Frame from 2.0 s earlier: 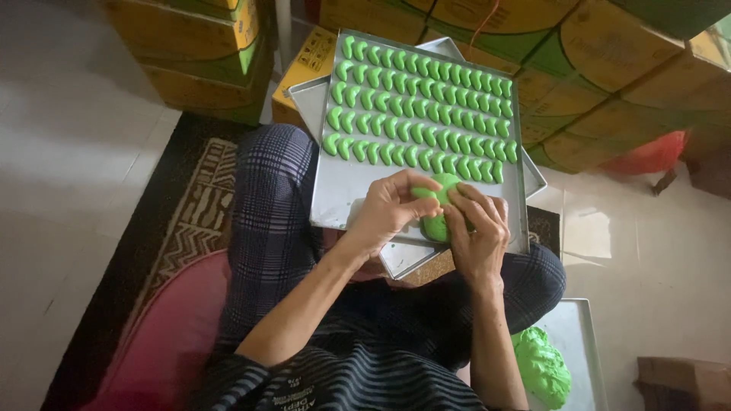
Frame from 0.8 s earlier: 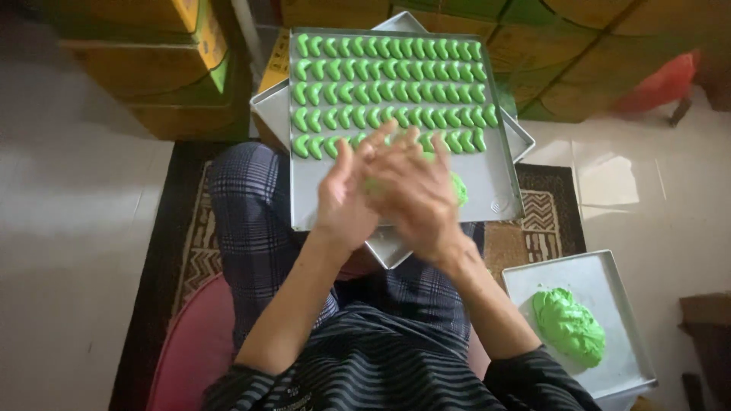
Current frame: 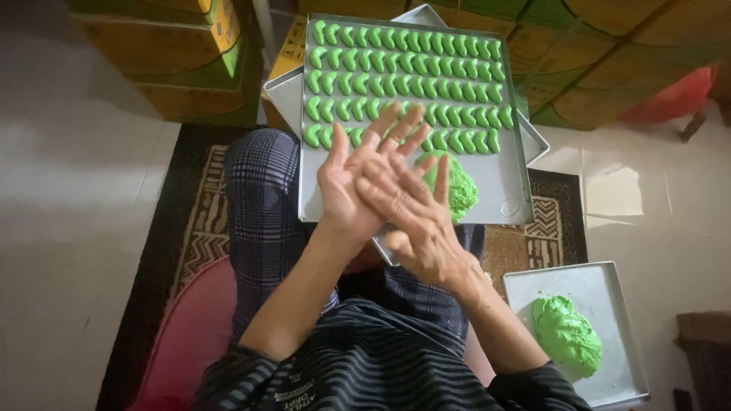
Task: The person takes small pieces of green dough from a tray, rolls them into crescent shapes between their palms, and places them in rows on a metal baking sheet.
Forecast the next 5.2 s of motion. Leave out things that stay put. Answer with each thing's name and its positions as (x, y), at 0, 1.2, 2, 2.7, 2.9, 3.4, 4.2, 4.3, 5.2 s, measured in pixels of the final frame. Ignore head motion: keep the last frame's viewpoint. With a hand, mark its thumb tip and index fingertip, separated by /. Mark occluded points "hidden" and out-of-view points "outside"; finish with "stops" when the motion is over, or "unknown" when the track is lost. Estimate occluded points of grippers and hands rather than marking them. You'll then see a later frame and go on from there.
small green dough piece: hidden (471, 148) (509, 141) stops
left hand: (330, 121)/(398, 99) (412, 165)/(419, 152) (393, 169)/(400, 160) (391, 170)/(399, 162) (392, 171)/(399, 162) (391, 172)/(398, 164) (393, 178)/(402, 170) stops
right hand: (390, 253)/(357, 178) (483, 151)/(483, 137) (513, 143)/(507, 125) (498, 149)/(500, 128) (491, 150)/(495, 129) (488, 152)/(495, 128) (443, 181)/(440, 179) (443, 178)/(447, 178) (449, 184)/(446, 170)

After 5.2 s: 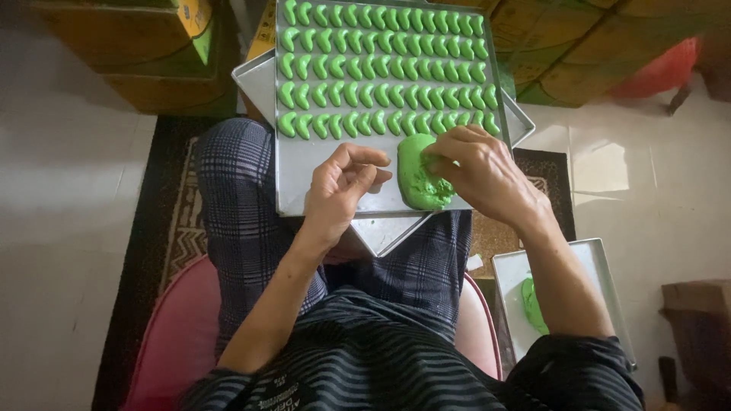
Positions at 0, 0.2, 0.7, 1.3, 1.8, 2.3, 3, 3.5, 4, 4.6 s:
small green dough piece: hidden hidden (439, 154) (413, 149) (386, 143) hidden hidden hidden hidden (339, 190)
left hand: (374, 167)/(382, 158) (374, 168)/(383, 158) (374, 165)/(384, 158) (406, 155)/(416, 135) (384, 142)/(398, 136) (296, 104)/(376, 85) (274, 111)/(358, 75) (288, 120)/(360, 85) (294, 116)/(367, 88) (296, 124)/(365, 92)
right hand: (431, 170)/(427, 156) (437, 154)/(432, 149) (438, 160)/(436, 147) (415, 156)/(419, 138) (384, 147)/(376, 125) (341, 204)/(334, 147) (355, 246)/(330, 159) (360, 255)/(337, 178) (365, 246)/(336, 178) (355, 249)/(337, 172)

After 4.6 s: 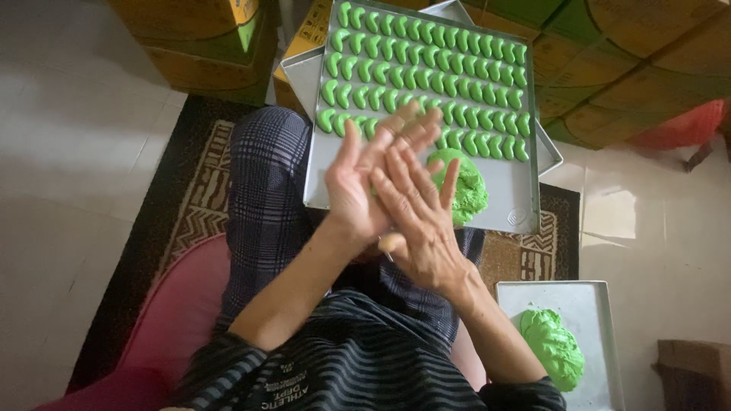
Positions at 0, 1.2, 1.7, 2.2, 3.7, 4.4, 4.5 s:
small green dough piece: (375, 191) (378, 162) (361, 152) (318, 150) stops
left hand: (347, 120)/(415, 100) (349, 133)/(387, 132) (324, 146)/(348, 140) (239, 148)/(266, 135) (418, 192)/(432, 183) (413, 196)/(425, 189) (413, 196)/(425, 190)
right hand: (384, 249)/(375, 172) (383, 166)/(383, 148) (364, 146)/(362, 137) (314, 144)/(317, 140) (461, 206)/(461, 193) (486, 189)/(486, 182) (472, 193)/(485, 177)

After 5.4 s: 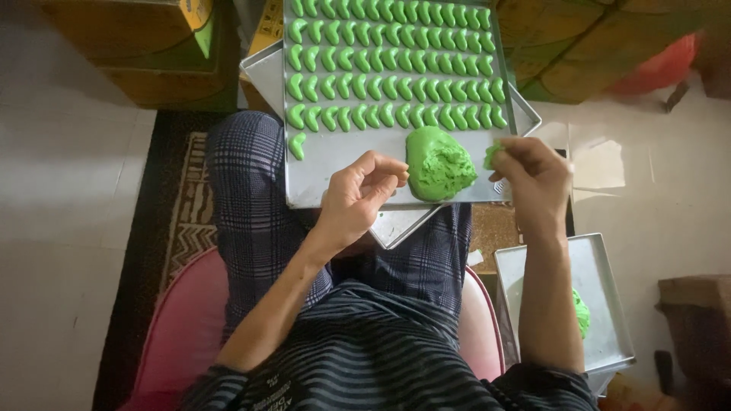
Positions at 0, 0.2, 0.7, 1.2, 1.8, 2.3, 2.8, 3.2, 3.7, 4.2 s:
small green dough piece: (492, 156) (469, 151) (395, 151) (393, 157) hidden hidden (334, 184) (334, 186) (333, 189) (347, 204)
left hand: (394, 180)/(406, 172) (405, 178)/(417, 161) (395, 163)/(402, 139) (391, 157)/(407, 141) (315, 131)/(387, 113) (300, 129)/(388, 102) (280, 124)/(357, 87) (305, 131)/(377, 104) (280, 126)/(354, 87) (309, 136)/(379, 106)
right hand: (497, 156)/(498, 143) (469, 157)/(476, 138) (401, 159)/(400, 152) (387, 167)/(390, 151) (355, 276)/(324, 194) (351, 250)/(336, 171) (363, 267)/(337, 191) (358, 251)/(344, 170) (361, 275)/(336, 198) (362, 261)/(341, 180)

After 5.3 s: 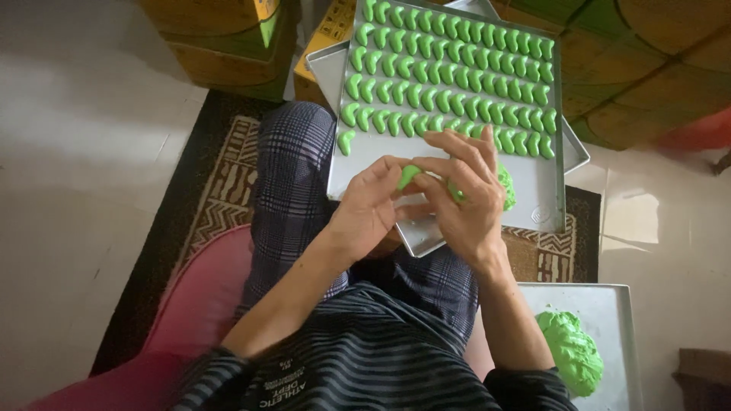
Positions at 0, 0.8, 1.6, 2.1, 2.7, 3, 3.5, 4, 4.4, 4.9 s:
small green dough piece: (408, 176) (358, 149) stops
small green dough piece: hidden hidden hidden hidden hidden hidden (504, 179) (487, 167) (438, 174) (439, 172)
left hand: (397, 166)/(413, 167) (377, 206)/(393, 200) (400, 200)/(412, 195) (412, 203)/(421, 194) (411, 202)/(419, 193) (411, 202)/(420, 195) (413, 200)/(421, 194) (433, 193)/(444, 174) (427, 166)/(434, 150) (431, 163)/(453, 164)
right hand: (414, 174)/(414, 160) (359, 143)/(361, 139) (479, 170)/(483, 159) (463, 199)/(464, 183) (497, 178)/(491, 176) (492, 183)/(494, 175) (490, 177)/(500, 168) (486, 175)/(488, 159) (435, 188)/(442, 158) (435, 176)/(445, 146)

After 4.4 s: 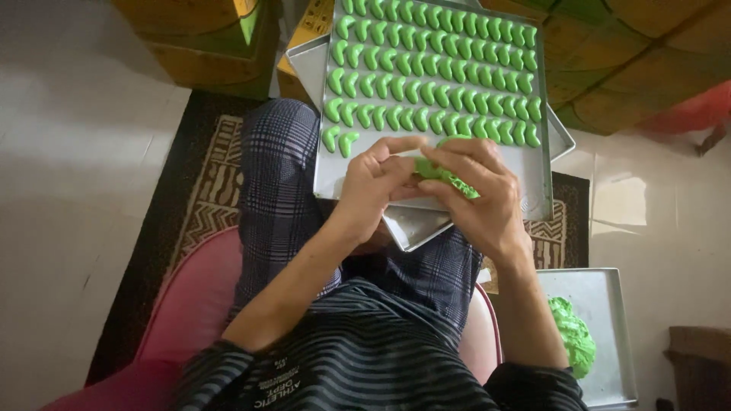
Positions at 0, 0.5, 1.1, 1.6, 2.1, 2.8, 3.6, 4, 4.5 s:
small green dough piece: (424, 168) (425, 166) (401, 178) (379, 188) (379, 190) (379, 192) (391, 165) (390, 140) (363, 144)
left hand: (413, 160)/(420, 144) (416, 157)/(438, 157) (361, 118)/(428, 103) (326, 104)/(399, 82) (352, 122)/(424, 107) (341, 123)/(411, 105) (382, 162)/(391, 161) (382, 184)/(392, 177) (390, 205)/(398, 198)
right hand: (421, 182)/(426, 151) (421, 170)/(428, 139) (379, 241)/(375, 159) (397, 264)/(375, 186) (390, 255)/(375, 174) (402, 236)/(369, 166) (397, 160)/(396, 149) (395, 138)/(397, 129) (362, 137)/(369, 136)

